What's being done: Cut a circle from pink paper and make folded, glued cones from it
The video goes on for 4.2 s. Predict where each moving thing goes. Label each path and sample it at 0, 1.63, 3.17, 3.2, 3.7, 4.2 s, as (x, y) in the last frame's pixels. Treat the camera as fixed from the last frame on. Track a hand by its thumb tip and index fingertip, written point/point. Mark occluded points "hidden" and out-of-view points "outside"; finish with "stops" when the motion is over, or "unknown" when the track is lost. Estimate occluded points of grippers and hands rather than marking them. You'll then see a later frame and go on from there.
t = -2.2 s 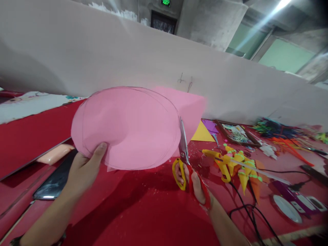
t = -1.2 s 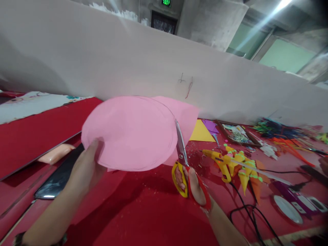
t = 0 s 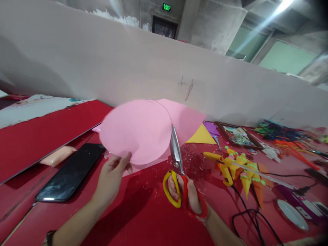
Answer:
red and yellow scissors: (180, 174) hidden (182, 172) (182, 172) (182, 169) (185, 169)
pink paper circle: (136, 131) (123, 127) (137, 138) (135, 137) (116, 124) (111, 126)
pink paper offcut: (187, 121) (198, 126) (188, 129) (188, 129) (187, 134) (193, 138)
left hand: (132, 155)/(130, 163) (137, 166)/(137, 175) (132, 156)/(131, 153) (131, 155)/(130, 153) (118, 154)/(122, 152) (126, 157)/(127, 156)

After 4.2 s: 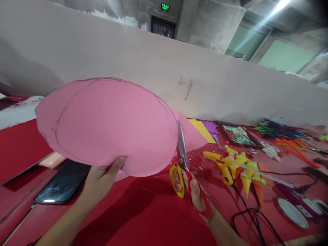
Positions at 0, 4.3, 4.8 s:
pink paper circle: (110, 127) (118, 127) (123, 131)
pink paper offcut: (193, 137) (184, 142) (186, 146)
left hand: (125, 158)/(126, 157) (110, 151)/(103, 172) (113, 152)/(104, 173)
right hand: (191, 178)/(175, 179) (193, 170)/(176, 182) unknown

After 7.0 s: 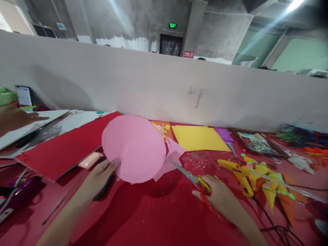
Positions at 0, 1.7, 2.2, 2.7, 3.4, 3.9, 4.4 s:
red and yellow scissors: (196, 182) (184, 200) (178, 201) (171, 202) (179, 200) (182, 198) (186, 192)
pink paper offcut: (172, 154) (161, 155) (162, 152) (163, 153) (156, 155) (161, 154) (158, 153)
right hand: (194, 190)/(203, 190) (203, 213)/(186, 217) unknown

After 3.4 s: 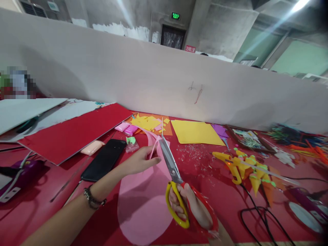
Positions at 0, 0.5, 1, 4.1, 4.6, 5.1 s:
red and yellow scissors: (178, 182) (180, 181) (184, 175) (166, 130) (162, 129) (165, 118)
pink paper offcut: (157, 145) (161, 144) (158, 143) hidden (151, 131) (147, 130)
left hand: (162, 157)/(158, 160) (156, 152)/(158, 156) (150, 148)/(156, 146) unknown
right hand: (185, 181)/(176, 202) (187, 179)/(179, 201) (177, 190)/(168, 185) (161, 134)/(165, 141) (158, 126)/(162, 135) (164, 117)/(164, 127)

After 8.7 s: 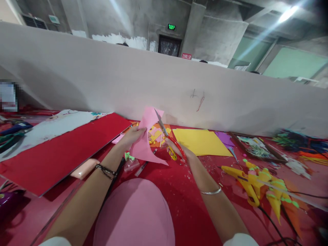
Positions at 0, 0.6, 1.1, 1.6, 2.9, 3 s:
pink paper offcut: (144, 138) (144, 140) (142, 141) hidden (134, 140) (135, 141)
right hand: (165, 139)/(164, 149) (165, 136)/(166, 149) (163, 133)/(162, 146) (163, 132)/(164, 144) (167, 142)/(164, 151) (167, 144)/(165, 150)

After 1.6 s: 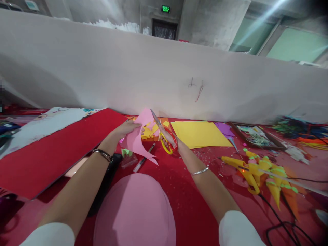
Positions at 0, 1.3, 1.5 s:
right hand: (160, 125)/(162, 138) (164, 136)/(162, 145) (164, 138)/(163, 144)

